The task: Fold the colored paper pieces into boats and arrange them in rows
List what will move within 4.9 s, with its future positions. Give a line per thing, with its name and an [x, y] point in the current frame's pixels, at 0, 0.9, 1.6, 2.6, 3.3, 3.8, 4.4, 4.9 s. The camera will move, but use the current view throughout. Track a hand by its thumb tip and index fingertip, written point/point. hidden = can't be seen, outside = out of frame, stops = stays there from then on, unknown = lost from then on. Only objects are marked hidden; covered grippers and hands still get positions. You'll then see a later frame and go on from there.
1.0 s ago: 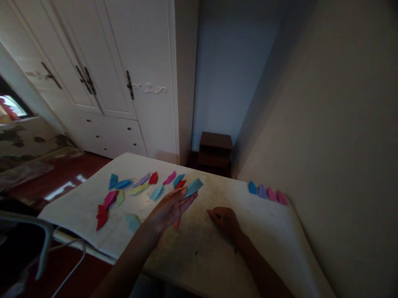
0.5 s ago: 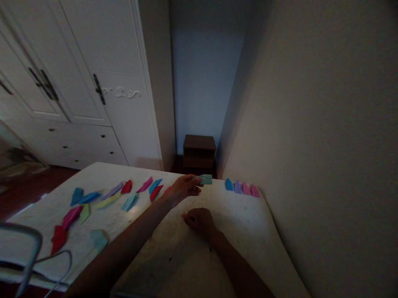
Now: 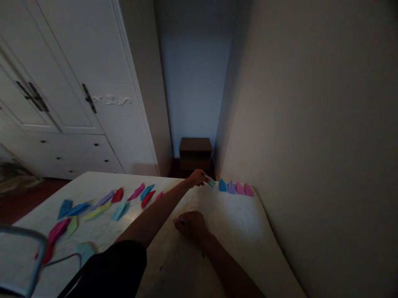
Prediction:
left hand: [213, 180]/[209, 179] [214, 184]/[215, 181] [213, 192]/[214, 183] [201, 203]/[205, 193] [129, 282]/[132, 289] [135, 278]/[139, 280] [135, 284]/[141, 284] [135, 284]/[140, 284]
right hand: [175, 220]/[180, 228] [174, 221]/[180, 227] [174, 220]/[179, 226] [176, 221]/[180, 225] [176, 222]/[182, 231] [163, 219]/[171, 232] [130, 208]/[129, 196] [124, 211]/[130, 207]

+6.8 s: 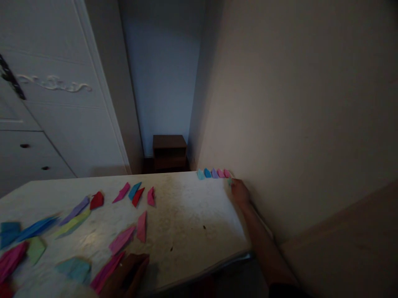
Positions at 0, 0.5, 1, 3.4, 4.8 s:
magenta paper boat: [12, 259] [12, 259] [12, 259] [22, 261] [223, 184]

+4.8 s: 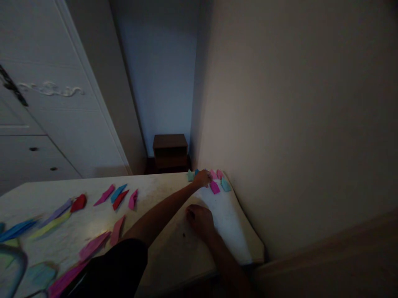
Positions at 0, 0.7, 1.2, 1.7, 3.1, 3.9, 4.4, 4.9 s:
light pink paper boat: [94, 246] [94, 246] [94, 246] [94, 246] [94, 246] [85, 239] [101, 227] [171, 211]
left hand: [210, 181]/[212, 182] [218, 193]/[220, 191] [218, 191]/[220, 191] [206, 191]/[208, 190] [139, 265]/[148, 260] [138, 267]/[147, 261] [137, 264]/[146, 263] [139, 261]/[145, 260]
right hand: [189, 211]/[185, 213] [189, 212]/[187, 215] [189, 212]/[188, 215] [189, 211]/[186, 214] [93, 248]/[91, 236] [84, 236]/[94, 225] [106, 234]/[117, 220] [173, 202]/[177, 206]

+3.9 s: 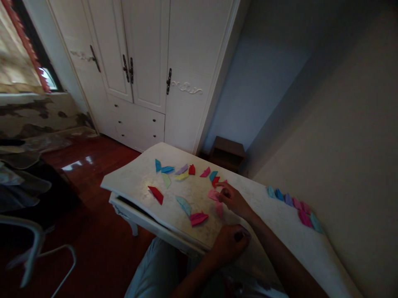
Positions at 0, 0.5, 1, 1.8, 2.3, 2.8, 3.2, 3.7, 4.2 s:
light pink paper boat: [215, 195] [240, 195] [269, 211] [288, 211] [289, 209] stops
left hand: [247, 238]/[252, 239] [248, 236]/[250, 240] [249, 234]/[247, 237] [251, 234]/[247, 236] [250, 234]/[246, 236] [250, 235]/[246, 237] [244, 231]/[243, 234] [196, 221]/[194, 212] [205, 221]/[203, 207]
right hand: [216, 194]/[215, 189] [249, 203]/[243, 196] [275, 205]/[271, 210] [282, 219]/[280, 212] [285, 214]/[286, 206] [280, 215]/[276, 209] [262, 220]/[265, 232] [265, 222]/[269, 237] [264, 222]/[267, 236]

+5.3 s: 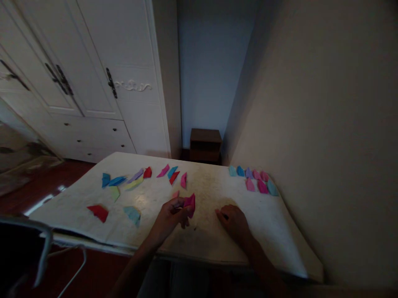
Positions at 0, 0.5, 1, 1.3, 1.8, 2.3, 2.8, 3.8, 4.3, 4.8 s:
magenta paper boat: [190, 204] [232, 182] [241, 184] [242, 184] [244, 184] [241, 182] [241, 182] [243, 185] stops
left hand: [192, 208]/[190, 209] [237, 183]/[230, 184] [240, 182]/[235, 184] [241, 182]/[235, 186] [243, 181]/[237, 185] [241, 179]/[234, 183] [242, 184]/[236, 181] [235, 198]/[237, 197] [208, 222]/[207, 220] [140, 234]/[139, 236]
right hand: [217, 210]/[221, 221] [216, 211]/[218, 220] [214, 213]/[216, 218] [214, 212]/[216, 217] [215, 213]/[216, 218] [215, 213]/[217, 218] [217, 213]/[217, 218] [214, 221]/[222, 232] [174, 274]/[170, 260] [115, 251]/[104, 249]

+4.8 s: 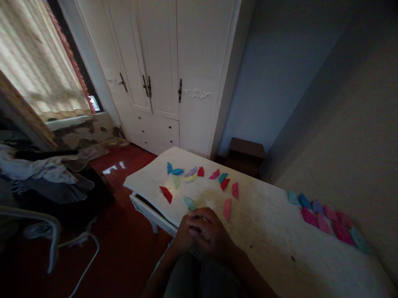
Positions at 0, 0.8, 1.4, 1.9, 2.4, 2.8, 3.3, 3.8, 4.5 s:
light teal paper boat: [190, 203] [187, 198] [200, 197] [199, 193] stops
blue paper boat: [177, 171] [177, 171] [177, 171] [177, 171] [180, 172] [194, 171] [246, 190] [293, 204] [295, 211]
left hand: [202, 223]/[201, 225] [200, 238]/[199, 236] [202, 235]/[201, 235] [202, 236]/[202, 235] [202, 237]/[203, 235] [203, 234]/[204, 235] [207, 228]/[205, 231] [208, 223]/[207, 224] [210, 223]/[208, 223]
right hand: [193, 231]/[185, 225] [187, 203]/[186, 195] [196, 198]/[198, 191] [181, 174]/[180, 167] [184, 169]/[183, 172] [200, 171]/[196, 167] [256, 191]/[246, 185] [300, 214]/[292, 204] [300, 202]/[295, 201]

